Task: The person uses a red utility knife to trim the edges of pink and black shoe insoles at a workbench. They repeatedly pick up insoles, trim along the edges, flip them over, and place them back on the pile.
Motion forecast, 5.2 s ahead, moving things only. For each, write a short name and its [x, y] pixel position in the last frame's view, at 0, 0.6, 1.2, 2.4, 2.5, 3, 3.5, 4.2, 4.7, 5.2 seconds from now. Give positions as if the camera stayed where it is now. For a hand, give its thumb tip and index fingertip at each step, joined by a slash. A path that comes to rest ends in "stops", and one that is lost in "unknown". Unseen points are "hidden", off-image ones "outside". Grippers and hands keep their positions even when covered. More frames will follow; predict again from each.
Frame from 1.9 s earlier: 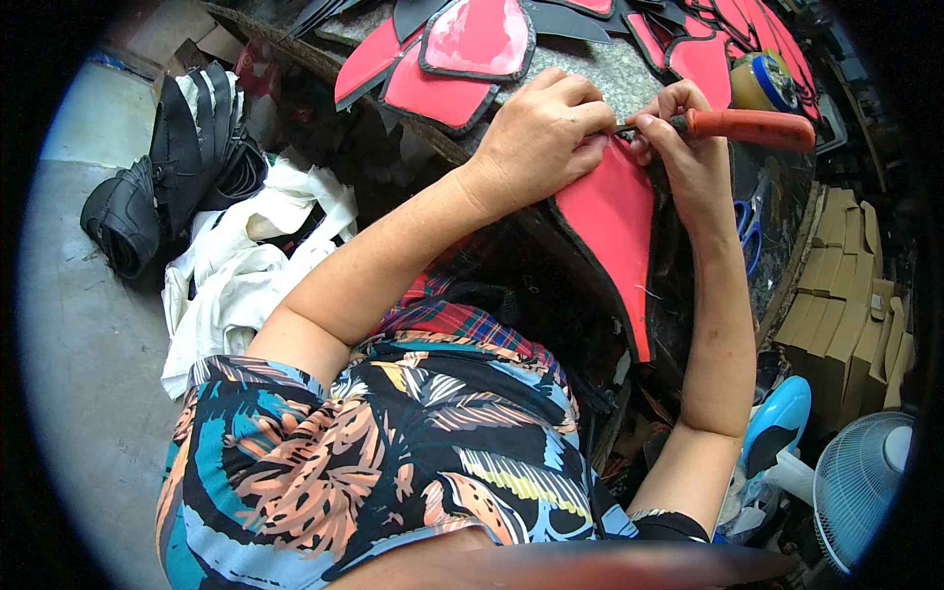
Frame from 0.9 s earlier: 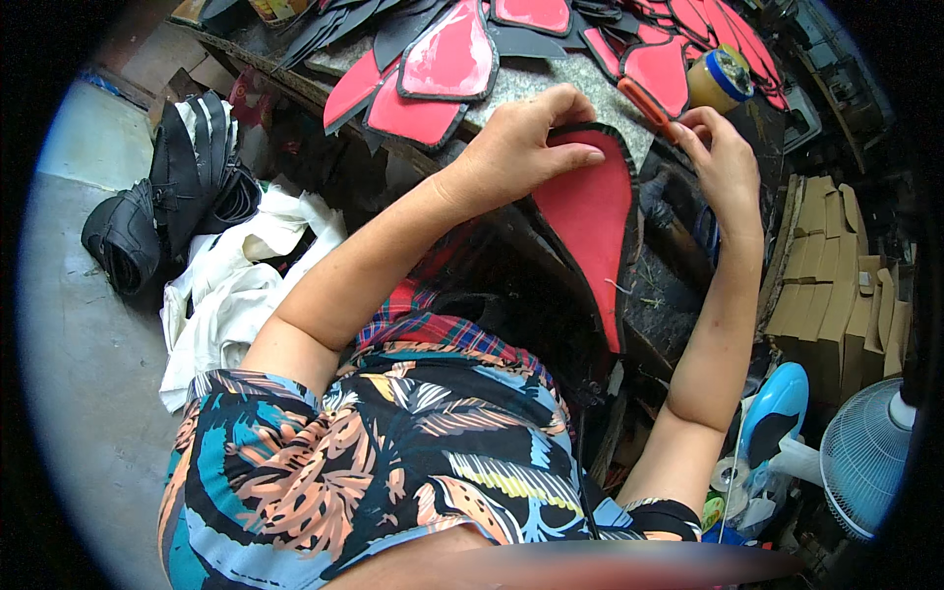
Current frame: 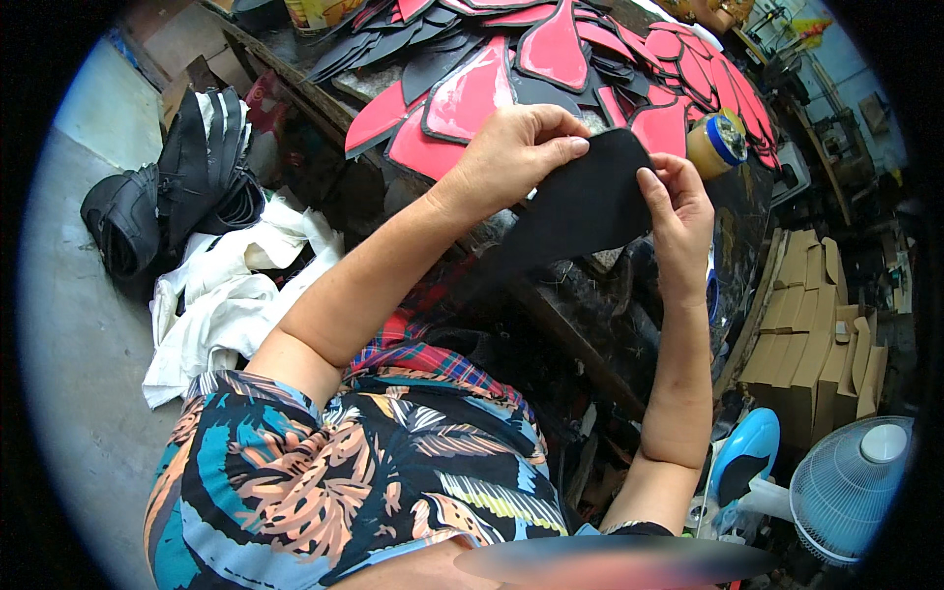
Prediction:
pink and black shoe piece: [587, 204] [595, 229] [594, 223] [574, 235] [572, 239] [573, 235] [573, 245] [569, 260] [603, 203] [585, 181]
left hand: [587, 150]/[590, 142] [591, 177]/[590, 170] [593, 188]/[593, 170] [577, 192]/[574, 184] [576, 194]/[572, 186] [572, 201]/[565, 194] [569, 203]/[560, 194] [572, 220]/[566, 196] [597, 221]/[589, 153] [588, 153]/[598, 116]
right hand: [639, 172]/[644, 159] [642, 179]/[638, 174] [627, 184]/[621, 178] [611, 182]/[598, 181] [606, 186]/[599, 188] [613, 185]/[604, 181] [600, 191]/[595, 189] [592, 207]/[594, 200] [662, 236]/[659, 217] [706, 289]/[718, 270]

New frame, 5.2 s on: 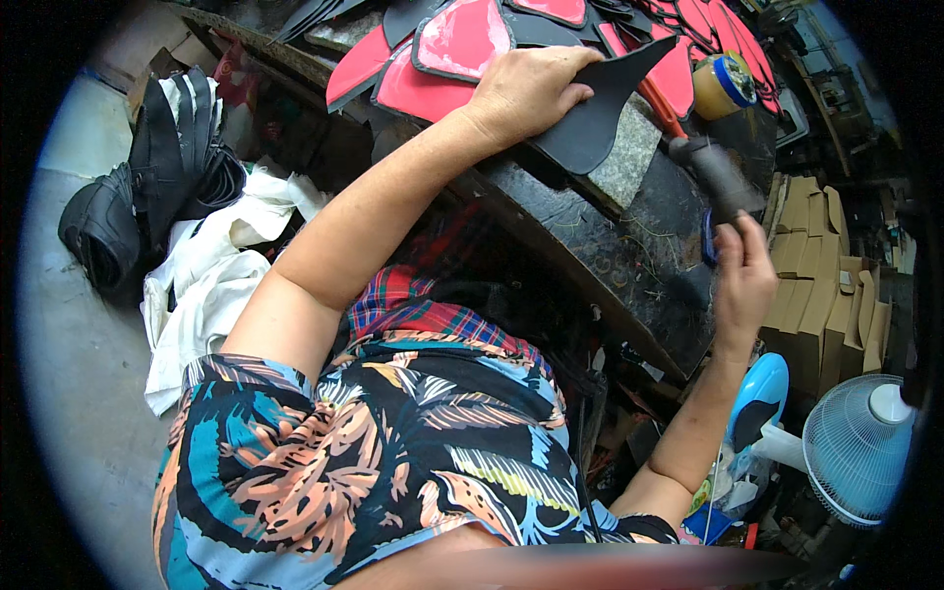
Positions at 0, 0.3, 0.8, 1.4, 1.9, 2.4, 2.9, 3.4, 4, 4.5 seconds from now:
cobbler's hammer: [726, 189] [656, 165] [666, 168] [735, 167] [646, 167] [667, 154] [669, 139] [709, 130] [732, 152] [653, 179]
pink and black shoe piece: [590, 118] [594, 106] [589, 115] [573, 152] [528, 221] [519, 231] [517, 231] [542, 218] [603, 117] [603, 111]
left hand: [591, 90]/[600, 52] [593, 69]/[594, 44] [590, 79]/[590, 50] [576, 104]/[588, 81] [534, 170]/[548, 142] [529, 181]/[546, 151] [529, 181]/[545, 152] [547, 170]/[559, 146] [591, 93]/[615, 59] [591, 93]/[610, 58]
right hand: [723, 232]/[734, 212] [672, 191]/[676, 167] [684, 201]/[691, 172] [724, 205]/[725, 175] [674, 198]/[680, 169] [681, 179]/[687, 154] [687, 168]/[697, 139] [700, 173]/[707, 143] [737, 202]/[741, 173] [675, 212]/[683, 185]

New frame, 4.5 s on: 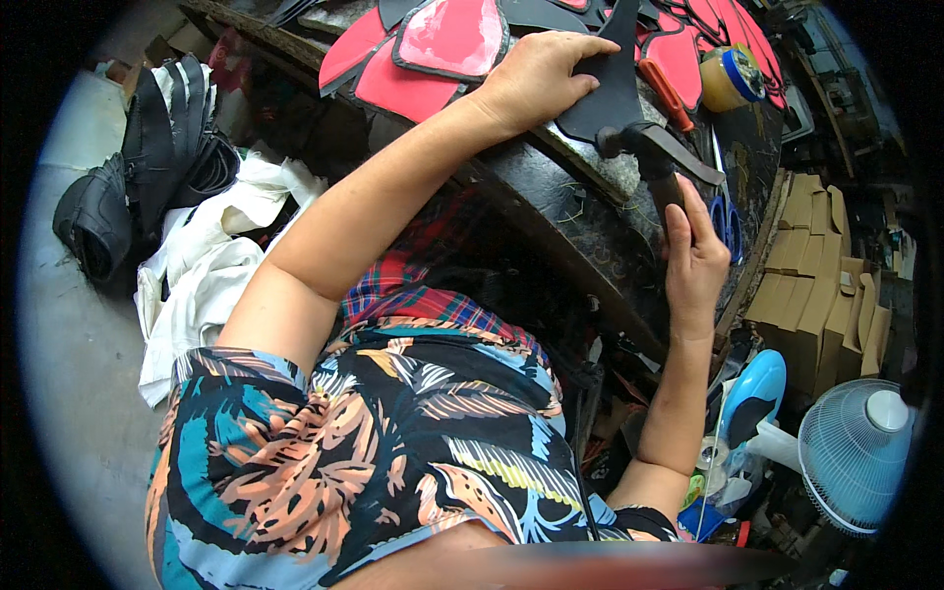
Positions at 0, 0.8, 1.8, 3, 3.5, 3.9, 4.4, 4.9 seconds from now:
cobbler's hammer: [658, 170] [634, 158] [629, 106] [692, 178] [681, 177] [707, 156] [732, 146] [724, 142]
pink and black shoe piece: [608, 97] [610, 91] [597, 92] [601, 99] [620, 103] [595, 156] [573, 175] [552, 186]
left hand: [596, 79]/[616, 44] [599, 68]/[616, 46] [560, 26]/outside [592, 135]/[557, 79] [604, 132]/[604, 69] [563, 123]/[574, 59] [538, 142]/[552, 88] [520, 146]/[540, 97]
right hand: [680, 204]/[688, 177] [670, 194]/[679, 163] [655, 129]/[658, 104] [706, 205]/[714, 182] [693, 198]/[694, 178] [716, 191]/[720, 161] [729, 186]/[737, 158] [716, 184]/[723, 155]

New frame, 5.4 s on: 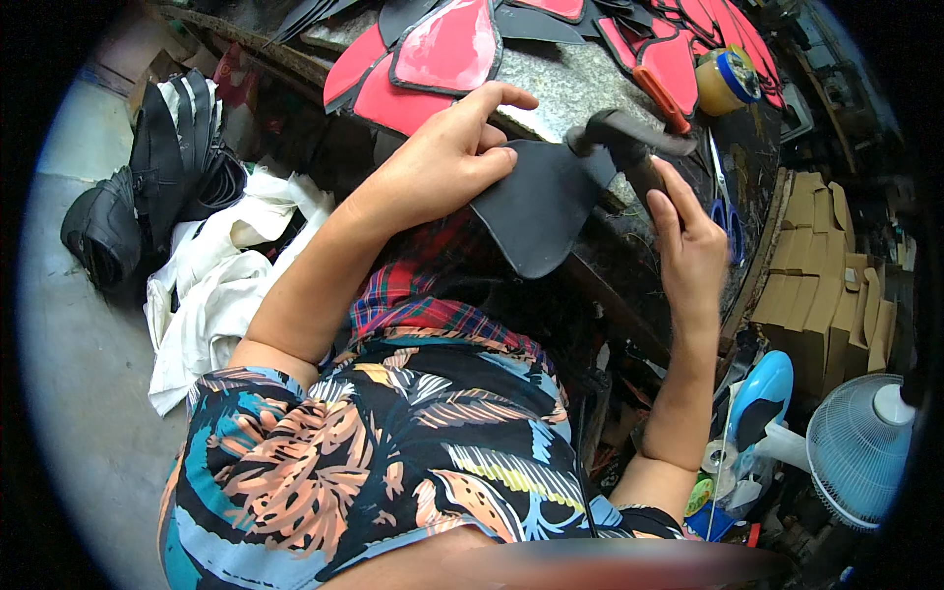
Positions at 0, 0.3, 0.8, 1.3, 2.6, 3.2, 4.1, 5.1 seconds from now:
cobbler's hammer: [637, 164] [732, 151] [737, 158] [692, 219] [672, 206] [683, 216] stops
pink and black shoe piece: [540, 204] [532, 199] [528, 200] [538, 165] [680, 76] [675, 89] [655, 153] [640, 182]
left hand: [505, 159]/[528, 107] [496, 159]/[521, 107] [493, 162]/[521, 109] [495, 132]/[520, 83] [671, 90]/[669, 62] [660, 72]/[657, 62] [676, 86]/[677, 46] [664, 75]/[658, 65]
right hand: [652, 193]/[659, 161] [737, 191]/[747, 161] [734, 194]/[743, 169] [696, 242]/[716, 218] [679, 229]/[690, 209] [698, 104]/[714, 90] [684, 128]/[682, 99] [681, 139]/[675, 97]

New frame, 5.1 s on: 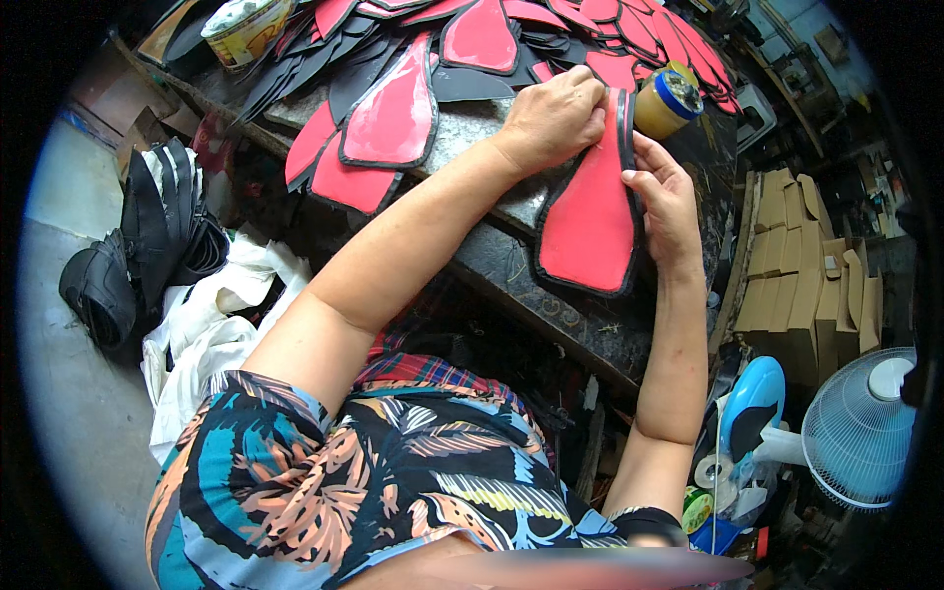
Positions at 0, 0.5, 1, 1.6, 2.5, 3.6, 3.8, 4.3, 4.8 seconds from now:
pink and black shoe piece: [588, 221] [597, 224] [592, 234] [601, 238] [589, 232] [578, 134] [575, 136] [560, 113] hidden
left hand: [602, 111]/[595, 102] [603, 113]/[602, 98] [615, 141]/[616, 129] [583, 97]/[575, 92] [623, 137]/[611, 123] [607, 87]/[564, 54] [588, 76]/[575, 68] [565, 62]/[602, 66] [613, 61]/[611, 60]
right hand: [623, 172]/[615, 131] [631, 171]/[623, 132] [624, 163]/[622, 145] [628, 163]/[622, 141] [621, 162]/[618, 142] [585, 104]/[596, 76] [607, 118]/[606, 103] [623, 120]/[629, 97] [631, 72]/[618, 51]

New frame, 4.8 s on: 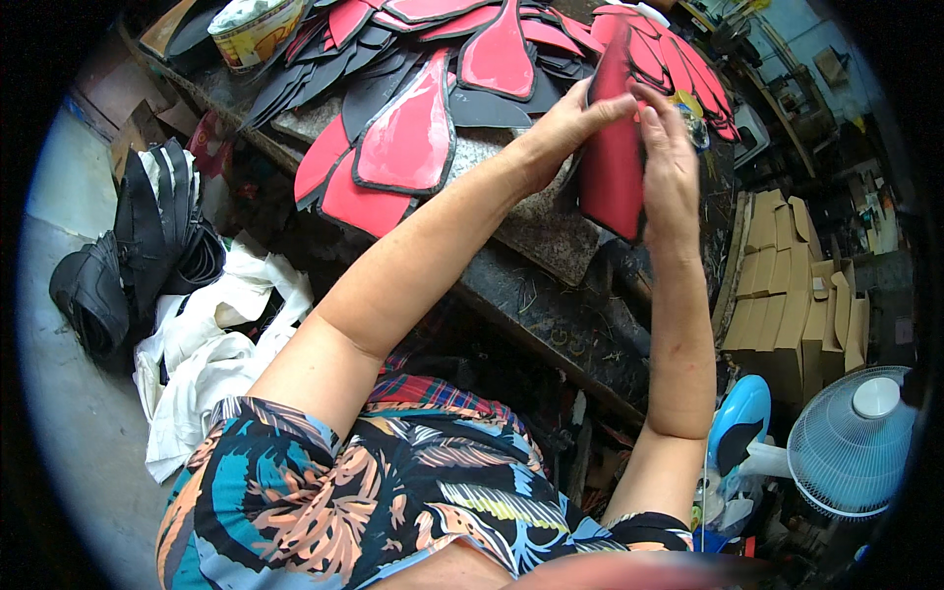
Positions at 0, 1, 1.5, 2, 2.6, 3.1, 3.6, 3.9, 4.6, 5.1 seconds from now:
stack of pink and black shoe pieces: hidden [630, 131] [629, 138] [605, 145] [655, 136] [615, 127] [748, 195] [691, 212] [680, 206] [688, 211]
left hand: [634, 99]/[627, 93] [558, 76]/[580, 98] [564, 47]/[611, 83] [600, 99]/[614, 94] [636, 181]/[636, 126] [618, 185]/[596, 93] [604, 167]/[614, 135] [595, 170]/[606, 144] [589, 162]/[601, 147] [589, 167]/[601, 154]
right hand: [648, 110]/[635, 86] [649, 150]/[649, 109] [664, 183]/[680, 161] [622, 197]/[642, 152] [594, 192]/[620, 151] [569, 204]/[599, 151] [754, 216]/[760, 203] [719, 211]/[708, 211] [706, 229]/[709, 210] [734, 186]/[750, 167]

